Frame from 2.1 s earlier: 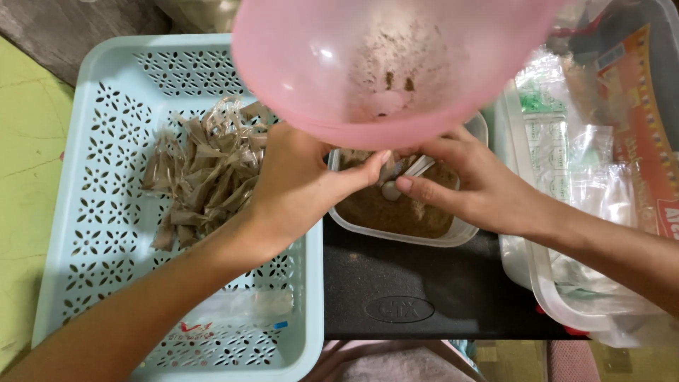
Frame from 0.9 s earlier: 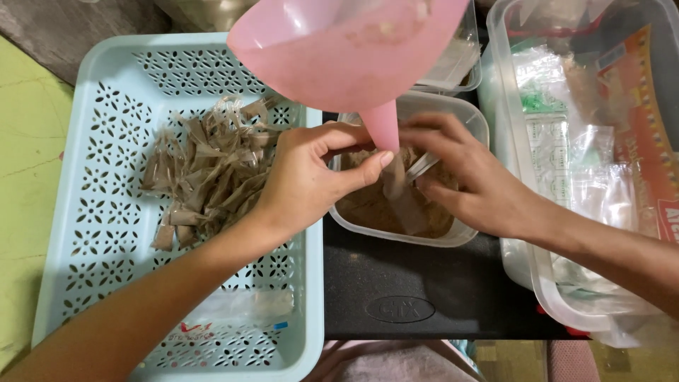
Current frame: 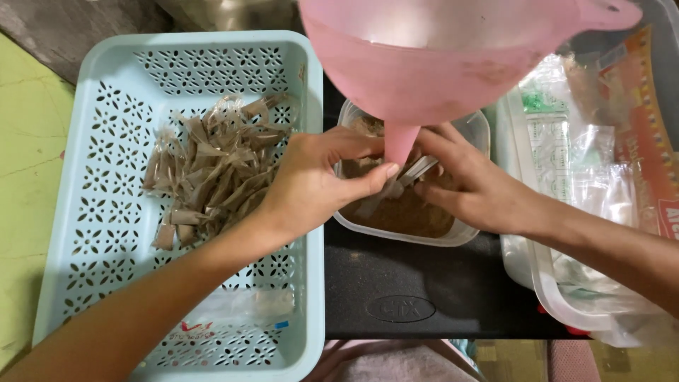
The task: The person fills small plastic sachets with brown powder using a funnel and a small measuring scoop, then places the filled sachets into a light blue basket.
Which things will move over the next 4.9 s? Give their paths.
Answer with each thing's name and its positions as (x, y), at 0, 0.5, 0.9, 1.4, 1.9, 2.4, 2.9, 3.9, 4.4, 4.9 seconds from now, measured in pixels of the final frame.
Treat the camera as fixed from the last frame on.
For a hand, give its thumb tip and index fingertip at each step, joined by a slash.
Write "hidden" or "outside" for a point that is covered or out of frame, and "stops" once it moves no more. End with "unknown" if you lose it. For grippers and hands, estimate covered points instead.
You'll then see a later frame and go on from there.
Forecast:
pink plastic funnel: (424, 62) (351, 61) (354, 56) (352, 56) (402, 68) (464, 69) (427, 116) stops
small clear sachet of brown powder: (377, 196) (400, 180) (394, 186) (395, 186) (391, 205) (374, 202) (389, 185) (427, 164) (422, 169) (428, 171)
left hand: (394, 170)/(398, 148) (387, 165)/(393, 158) (388, 164)/(393, 149) (386, 163)/(393, 150) (392, 177)/(393, 168) (391, 177)/(393, 169) (396, 172)/(406, 168) (410, 199)/(411, 188) (393, 193)/(397, 189) (411, 216)/(405, 204)
right hand: (422, 188)/(380, 152) (432, 179)/(391, 147) (436, 177)/(395, 159) (437, 167)/(393, 144) (477, 164)/(558, 95) (476, 91)/(554, 16) (436, 164)/(419, 129) (456, 146)/(457, 135) (450, 155)/(455, 141) (456, 151)/(464, 144)

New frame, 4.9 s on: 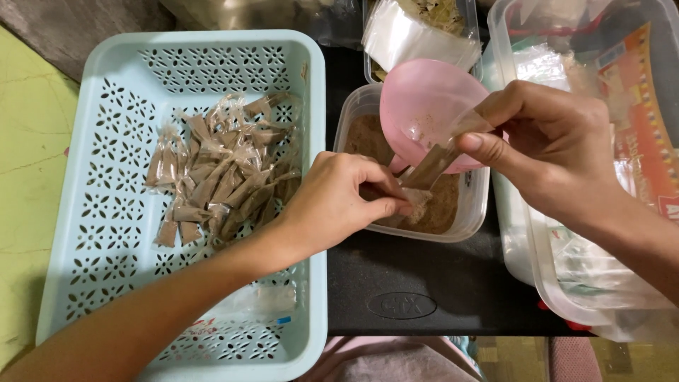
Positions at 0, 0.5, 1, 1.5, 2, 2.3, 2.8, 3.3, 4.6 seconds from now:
small clear sachet of brown powder: (433, 164) (433, 168) (425, 182) (444, 158) (431, 159) (419, 180) (424, 172) (414, 185) (414, 177)
left hand: (416, 210)/(409, 198) (419, 204)/(421, 177) (415, 213)/(424, 196) (417, 218)/(422, 178) (412, 201)/(402, 201) (423, 214)/(424, 184) (414, 205)/(423, 175) (414, 212)/(414, 195) (402, 200)/(411, 178)
right hand: (461, 144)/(469, 138) (458, 144)/(457, 129) (447, 162)/(443, 152) (476, 116)/(486, 109) (462, 134)/(480, 120) (445, 163)/(445, 151) (454, 147)/(462, 136) (444, 163)/(443, 149) (456, 132)/(466, 133)

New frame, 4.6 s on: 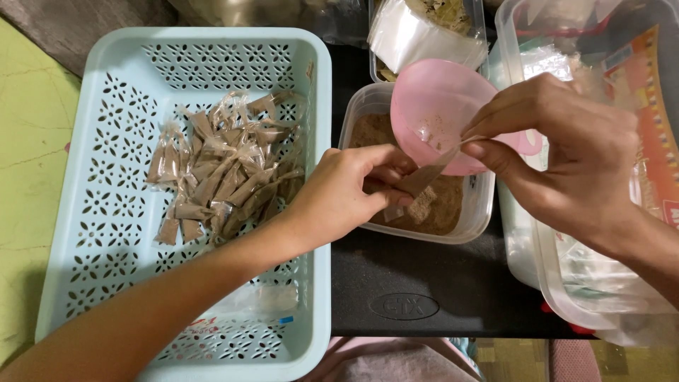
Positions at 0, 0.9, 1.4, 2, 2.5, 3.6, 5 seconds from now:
small clear sachet of brown powder: (420, 178) (423, 191) (413, 187) (413, 184) (368, 194) (398, 172) (397, 185)
left hand: (407, 201)/(417, 179) (420, 197)/(420, 185) (419, 196)/(416, 187) (418, 194)/(407, 185) (409, 207)/(409, 197) (390, 187)/(401, 190) (381, 198)/(395, 186)
right hand: (464, 134)/(474, 135) (445, 164)/(446, 154) (436, 178)/(437, 165) (437, 169)/(434, 125) (409, 208)/(389, 174) (423, 147)/(420, 134) (459, 142)/(436, 170)

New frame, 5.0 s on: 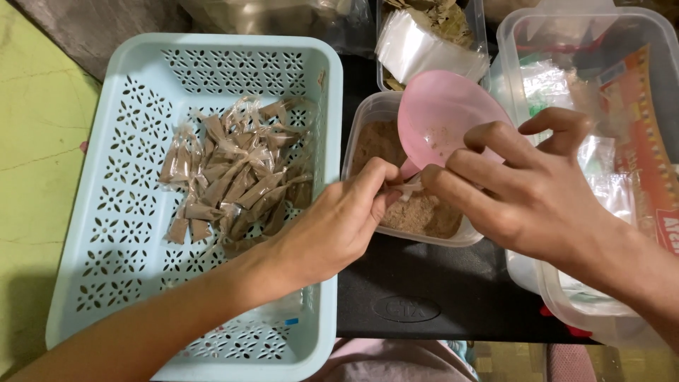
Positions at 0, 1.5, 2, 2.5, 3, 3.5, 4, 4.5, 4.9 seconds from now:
small clear sachet of brown powder: (403, 188) (394, 203) (399, 209) (390, 199) (386, 199) (384, 203) (381, 197) (378, 187) (373, 184)
left hand: (388, 200)/(401, 188) (398, 197)/(403, 178) (406, 209)/(411, 202) (401, 198)/(400, 185) (396, 193)/(393, 185) (393, 192)/(388, 180) (386, 200)/(384, 187) (393, 193)/(395, 174) (389, 187)/(396, 175)
right hand: (463, 148)/(441, 174) (426, 192)/(410, 165) (410, 217)/(417, 192) (409, 192)/(417, 190) (414, 177)/(407, 188) (400, 175)/(397, 169) (397, 194)/(391, 177) (413, 180)/(412, 173) (408, 173)/(411, 167)

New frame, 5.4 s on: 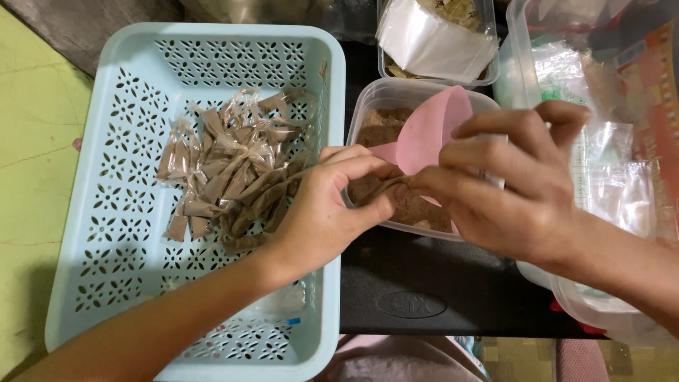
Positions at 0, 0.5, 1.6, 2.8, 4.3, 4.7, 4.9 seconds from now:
small clear sachet of brown powder: (382, 189) (383, 187) (358, 170) hidden hidden hidden hidden
small empty clear sachet: hidden hidden hidden hidden (295, 214) (363, 209) (386, 240)
left hand: (404, 197)/(405, 183) (407, 191)/(405, 179) (390, 177)/(397, 162) (281, 288)/(268, 270) (278, 236)/(251, 246) (343, 252)/(315, 260) (399, 247)/(377, 244)
right hand: (409, 175)/(424, 173) (432, 163)/(433, 155) (482, 106)/(468, 102) (452, 174)/(422, 194) (449, 168)/(425, 192) (437, 181)/(422, 190) (438, 197)/(416, 173)

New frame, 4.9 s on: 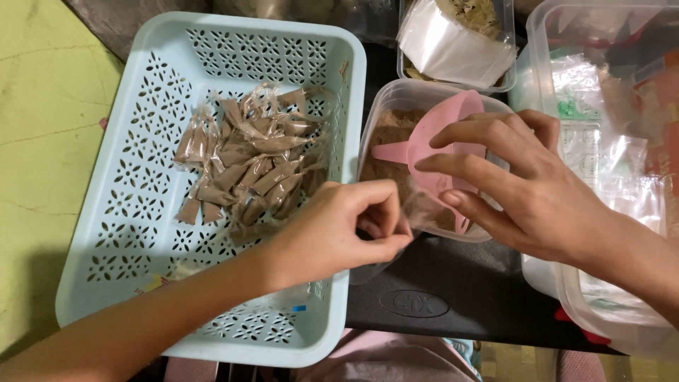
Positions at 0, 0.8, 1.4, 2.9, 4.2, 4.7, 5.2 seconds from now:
small empty clear sachet: (395, 233) (414, 201) (413, 210) (413, 215) (418, 215) (416, 211) (420, 209)
left hand: (407, 242)/(386, 236) (425, 215)/(432, 185) (430, 225)/(435, 218) (440, 238)/(432, 227) (428, 220)/(418, 220) (425, 213)/(414, 217) (430, 221)/(419, 224)
right hand: (449, 194)/(429, 170) (447, 184)/(437, 190) (430, 212)/(457, 202) (415, 227)/(446, 210) (435, 209)/(434, 206) (442, 186)/(440, 207) (423, 226)/(458, 209)

